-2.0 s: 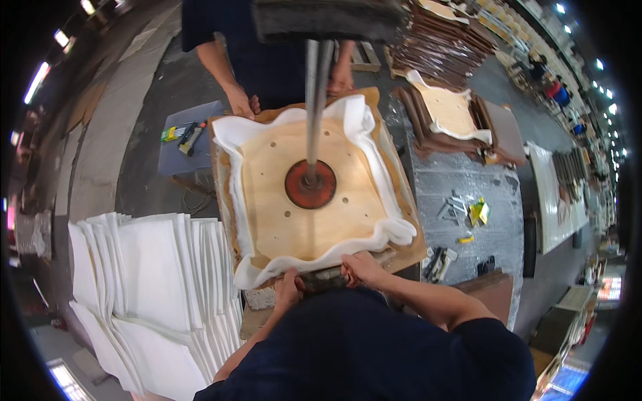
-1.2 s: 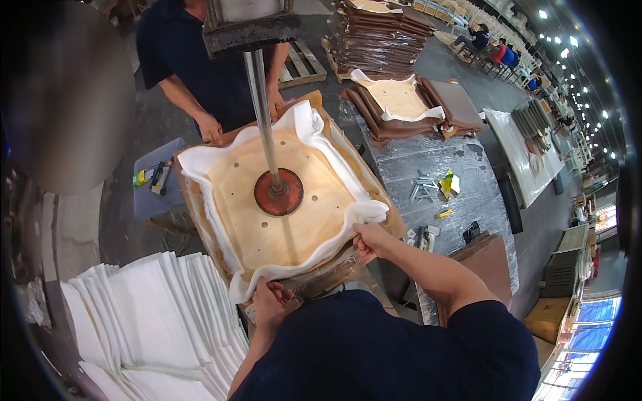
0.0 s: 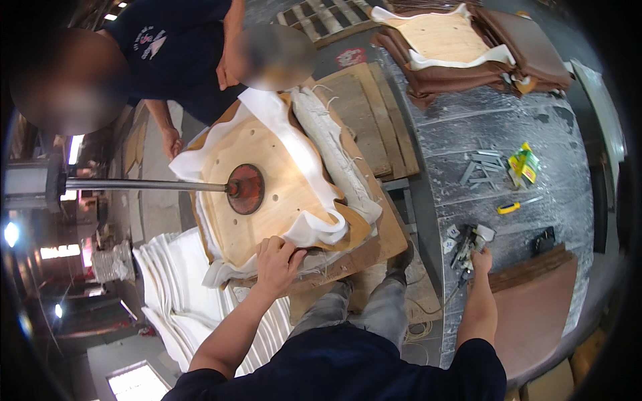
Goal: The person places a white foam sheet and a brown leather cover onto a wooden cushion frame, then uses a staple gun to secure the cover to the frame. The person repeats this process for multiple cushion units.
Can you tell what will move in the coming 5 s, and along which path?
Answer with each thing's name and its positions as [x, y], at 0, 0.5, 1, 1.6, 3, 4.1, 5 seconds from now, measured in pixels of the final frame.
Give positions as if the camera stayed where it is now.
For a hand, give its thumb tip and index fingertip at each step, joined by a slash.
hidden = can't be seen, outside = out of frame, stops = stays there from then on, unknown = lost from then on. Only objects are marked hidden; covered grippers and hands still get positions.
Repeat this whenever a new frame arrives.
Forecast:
wooden seat panel with white foam and brown leather cover: [256, 190] [237, 196] [246, 192] [249, 199] [260, 197] [243, 205] [254, 197]
gray pneumatic staple gun: [478, 244] [465, 251] [396, 275] [318, 267] [295, 238] [307, 252] [281, 274]
left hand: [304, 253]/[294, 250] [306, 256]/[296, 253] [318, 245]/[313, 236] [314, 238]/[308, 238] [312, 236]/[312, 233] [283, 279]/[274, 271] [282, 265]/[282, 261]
right hand: [471, 247]/[483, 244] [470, 250]/[490, 239] [389, 274]/[403, 254] [330, 270]/[343, 263] [307, 241]/[323, 243] [314, 249]/[328, 230] [294, 279]/[304, 276]

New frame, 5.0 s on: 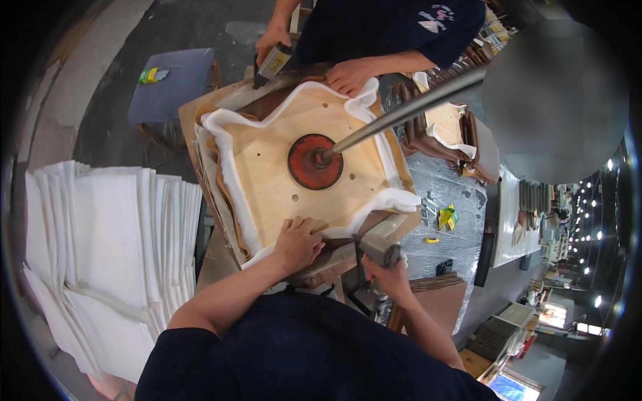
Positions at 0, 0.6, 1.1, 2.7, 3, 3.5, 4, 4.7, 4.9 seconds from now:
gray pneumatic staple gun: [379, 253] [355, 259] [351, 257] [387, 221] [387, 218] [384, 221] [385, 227] [385, 229] [380, 227]
left hand: [323, 245]/[320, 241] [324, 246]/[319, 242] [325, 246]/[318, 244] [366, 222]/[360, 214] [363, 224]/[356, 219] [362, 222]/[355, 218] [359, 226]/[352, 222] stops
right hand: [362, 259]/[365, 257] [336, 268]/[344, 252] [332, 264]/[343, 246] [376, 231]/[382, 227] [375, 228]/[382, 223] [373, 233]/[379, 225] [373, 237]/[377, 230] [372, 241]/[374, 232] [367, 236]/[371, 230]

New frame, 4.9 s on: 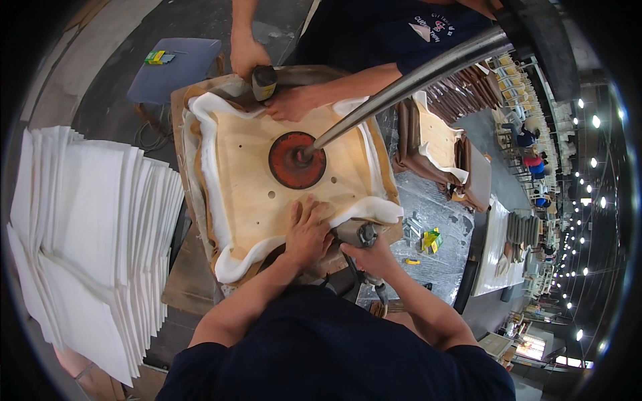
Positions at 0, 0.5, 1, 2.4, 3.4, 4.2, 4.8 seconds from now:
gray pneumatic staple gun: [356, 238] [356, 243] [354, 240] [347, 248] [344, 250] [343, 253] [336, 250]
left hand: [331, 238]/[325, 231] [326, 239]/[321, 230] [322, 240]/[316, 231] [316, 242]/[313, 234] [312, 237]/[309, 232] [306, 244]/[306, 237] [306, 238]/[306, 234]
right hand: [341, 245]/[347, 240] [342, 253]/[348, 249] [339, 248]/[344, 246] [330, 257]/[335, 254] [327, 259]/[332, 254] [325, 262]/[330, 256] [318, 257]/[325, 256]

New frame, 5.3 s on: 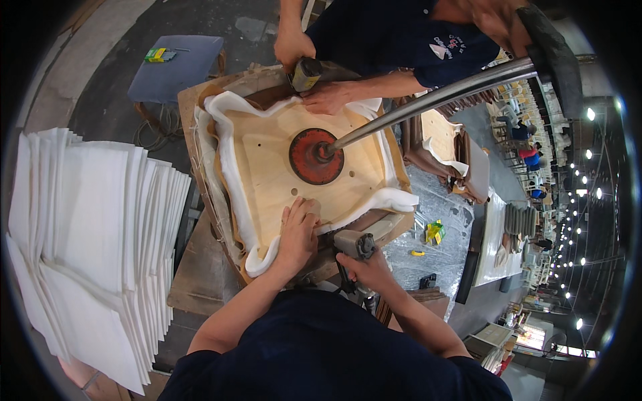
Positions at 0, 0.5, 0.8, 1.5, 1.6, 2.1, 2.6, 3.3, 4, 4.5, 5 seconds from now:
wooden seat panel with white foam and brown leather cover: [310, 166] [320, 170] [316, 168] [321, 169] [321, 169] [321, 173] [312, 170] [310, 163] stops
gray pneumatic staple gun: [354, 247] [356, 273] [359, 290] [345, 275] [342, 276] [339, 273] [334, 273] [334, 273] [332, 273] [334, 272] [338, 272]
left hand: [307, 233]/[317, 221] [310, 244]/[319, 235] [315, 268]/[326, 242] [325, 269]/[330, 257] [312, 269]/[311, 268] [241, 234]/[251, 250] [249, 234]/[257, 242] [253, 221]/[257, 228] [250, 216]/[254, 220] [251, 216]/[256, 220] [254, 219]/[258, 223]
right hand: [337, 255]/[343, 256] [338, 278]/[352, 252] [344, 295]/[360, 271] [327, 277]/[345, 260] [323, 276]/[341, 261] [322, 272]/[341, 256] [317, 270]/[339, 254] [318, 271]/[340, 255] [316, 271]/[340, 255] stops

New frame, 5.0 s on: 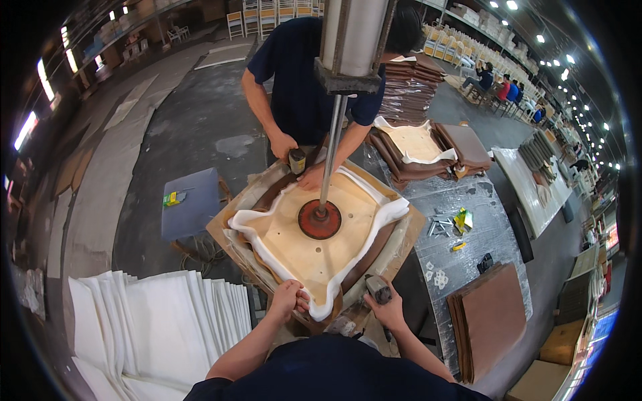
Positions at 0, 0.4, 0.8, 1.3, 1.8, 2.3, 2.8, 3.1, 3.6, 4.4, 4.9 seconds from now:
gray pneumatic staple gun: [378, 291] [397, 284] [387, 323] [403, 281] [405, 273] [400, 257] [396, 253] [395, 251] [397, 253] [393, 251] [388, 253]
left hand: [298, 282]/[303, 285] [331, 290]/[334, 293] [340, 307]/[341, 298] [335, 293]/[335, 285] [373, 269]/[366, 268] [376, 264]/[370, 264] [377, 264]/[372, 262] [376, 262]/[372, 260] [375, 261]/[371, 260] [374, 260]/[370, 260] [368, 253]/[365, 253]
right hand: [364, 295]/[376, 274] [382, 291]/[392, 272] [375, 334]/[379, 310] [391, 286]/[398, 270] [395, 280]/[398, 264] [391, 264]/[394, 266] [386, 261]/[391, 264] [385, 259]/[389, 260] [388, 263]/[393, 263] [383, 258]/[389, 263] [377, 262]/[383, 261]

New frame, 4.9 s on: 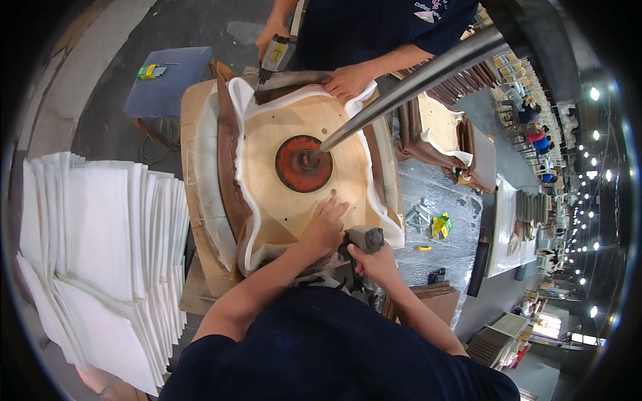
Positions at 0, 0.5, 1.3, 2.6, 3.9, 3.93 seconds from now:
gray pneumatic staple gun: [365, 242] [364, 252] [335, 260] [380, 267] [372, 245] [372, 244]
left hand: [343, 229]/[340, 226] [301, 256]/[299, 243] [307, 247]/[301, 245] [345, 246]/[341, 231] [345, 237]/[341, 231] [344, 238]/[340, 232]
right hand: [348, 246]/[355, 246] [349, 255]/[359, 247] [317, 263]/[321, 264] [363, 264]/[367, 260] [358, 247]/[362, 249] [357, 248]/[362, 250]

